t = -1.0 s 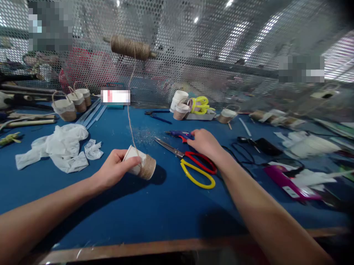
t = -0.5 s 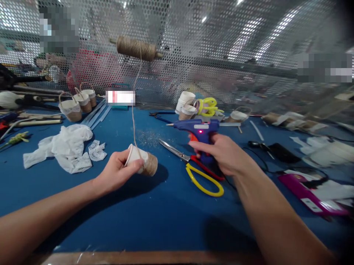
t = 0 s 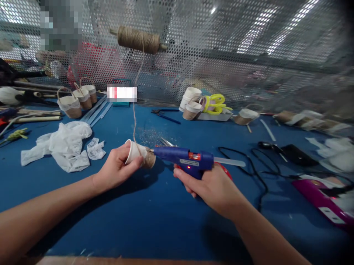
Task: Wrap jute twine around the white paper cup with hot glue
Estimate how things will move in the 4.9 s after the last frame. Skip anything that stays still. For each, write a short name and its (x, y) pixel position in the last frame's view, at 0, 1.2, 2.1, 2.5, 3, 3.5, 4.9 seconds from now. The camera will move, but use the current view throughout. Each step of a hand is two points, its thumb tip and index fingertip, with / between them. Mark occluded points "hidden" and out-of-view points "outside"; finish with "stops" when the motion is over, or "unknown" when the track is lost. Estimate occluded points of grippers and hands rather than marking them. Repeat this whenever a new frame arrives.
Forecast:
blue hot glue gun: (189, 160) hidden (188, 172) (192, 169) (192, 166) hidden (191, 165)
left hand: (142, 157)/(143, 163) (140, 156)/(145, 162) (140, 153)/(144, 155) (141, 157)/(143, 162) (142, 161)/(139, 171) (142, 164)/(137, 174) (142, 160)/(143, 168)

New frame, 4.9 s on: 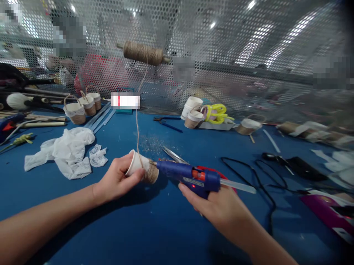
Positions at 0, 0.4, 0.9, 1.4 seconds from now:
white paper cup partly wrapped in twine: (143, 167) (143, 168) (142, 168) (145, 174)
blue hot glue gun: (193, 176) (195, 162) (190, 143) (196, 150)
right hand: (185, 186)/(180, 188) (184, 171)/(186, 175) (187, 143)/(196, 151) (138, 152)/(138, 153)

